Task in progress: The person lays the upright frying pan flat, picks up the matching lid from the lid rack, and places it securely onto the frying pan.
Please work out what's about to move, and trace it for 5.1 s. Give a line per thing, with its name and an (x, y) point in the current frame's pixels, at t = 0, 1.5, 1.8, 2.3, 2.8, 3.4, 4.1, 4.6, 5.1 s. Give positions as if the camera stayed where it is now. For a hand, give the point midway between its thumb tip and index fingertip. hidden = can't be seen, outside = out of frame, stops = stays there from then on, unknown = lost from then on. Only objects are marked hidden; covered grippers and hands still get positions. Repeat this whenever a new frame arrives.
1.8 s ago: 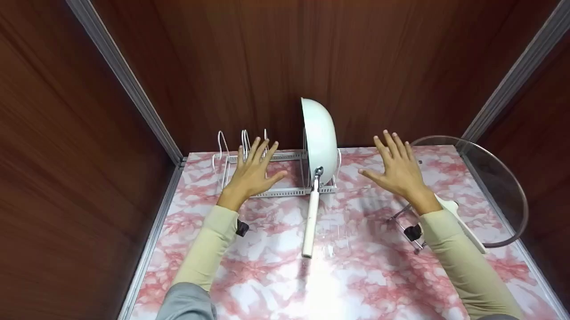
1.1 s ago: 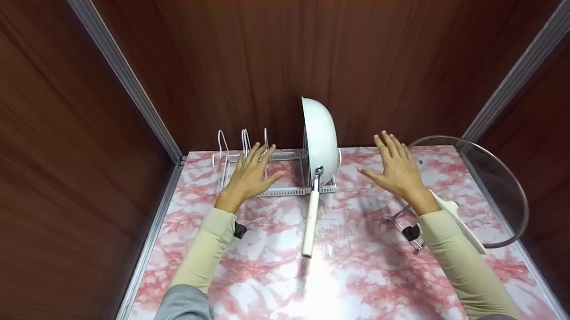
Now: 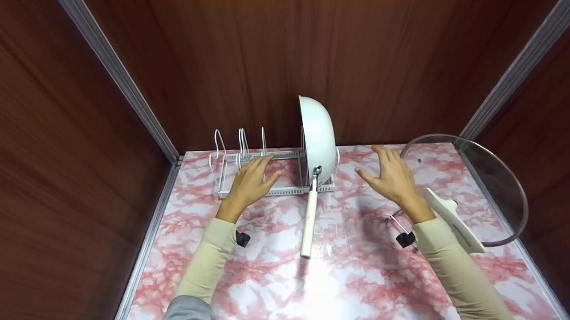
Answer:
left hand: (281, 160) (291, 175) (294, 178) (300, 180) (304, 183) (308, 187) (312, 191) (315, 193) (317, 195)
right hand: (369, 155) (359, 169) (356, 172) (349, 176) (342, 183) (333, 191) (323, 200) (319, 203) (313, 210)

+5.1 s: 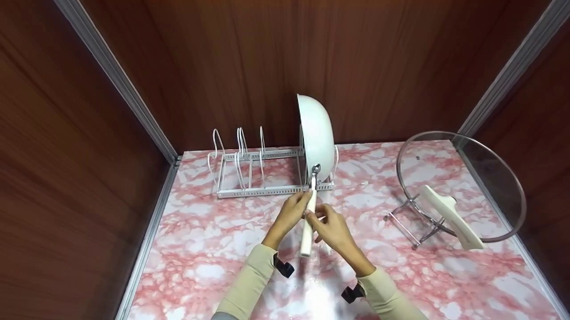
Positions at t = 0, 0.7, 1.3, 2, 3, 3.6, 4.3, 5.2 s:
right hand: (312, 208) (305, 215) (302, 220) stops

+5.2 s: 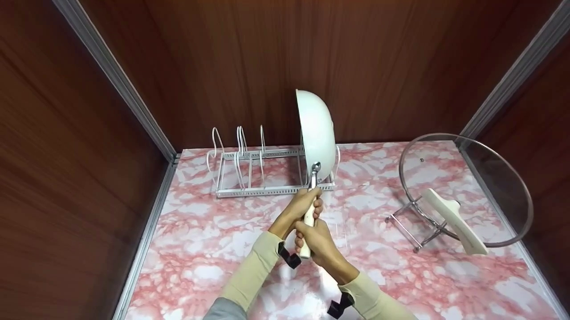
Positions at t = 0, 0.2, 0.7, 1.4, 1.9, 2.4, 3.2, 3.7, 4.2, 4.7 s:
white frying pan with dark interior: (316, 137) (316, 137) (316, 136) (316, 133) (318, 128) (319, 126) (321, 119) (322, 116) (324, 114) (326, 111)
left hand: (324, 194) (325, 194) (324, 193) (324, 191) (326, 187) (326, 185) (330, 183) (330, 182) (333, 182) (335, 181)

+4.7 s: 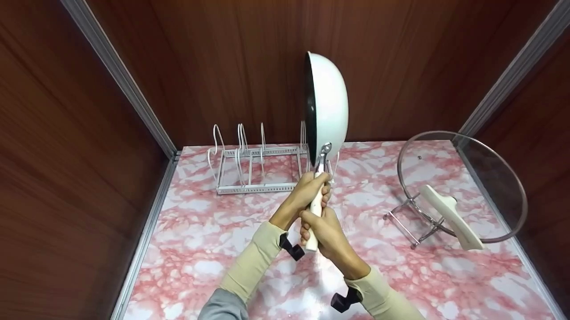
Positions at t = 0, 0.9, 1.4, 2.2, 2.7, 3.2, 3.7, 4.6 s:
right hand: (308, 214) (311, 213) (312, 216) (314, 218) (313, 219) (314, 222) stops

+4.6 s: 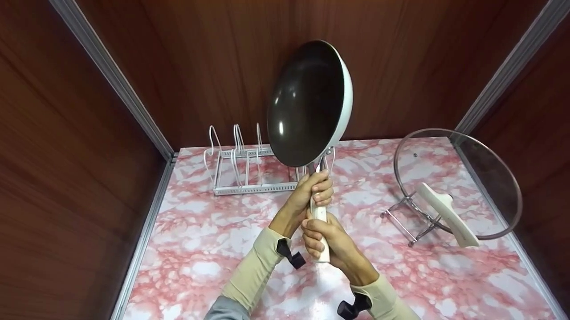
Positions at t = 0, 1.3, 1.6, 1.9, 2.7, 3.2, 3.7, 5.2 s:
white frying pan with dark interior: (311, 106) (305, 113) (305, 116) (307, 118) (307, 123) (308, 125) (308, 129) (315, 141)
left hand: (325, 176) (324, 185) (323, 188) (323, 189) (318, 194) (318, 193) (314, 196) (309, 210)
right hand: (313, 223) (305, 225) (303, 226) (302, 226) (293, 229) (290, 229) (311, 214) (373, 138)

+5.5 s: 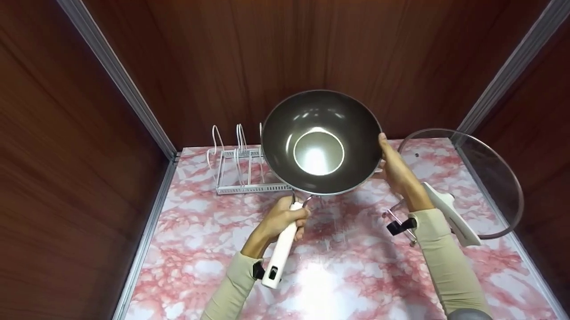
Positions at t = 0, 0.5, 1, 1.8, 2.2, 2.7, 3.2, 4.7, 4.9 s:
white frying pan with dark interior: (321, 144) (325, 148) (329, 151) (333, 152) (335, 153) (337, 151) (342, 148) stops
left hand: (312, 212) (309, 214) (309, 217) (310, 213) (310, 211) (309, 208) (303, 203) (280, 205) (278, 207)
right hand: (380, 132) (381, 129) (375, 143) (385, 157) (387, 157) (391, 156) (397, 157) (395, 164) (394, 164)

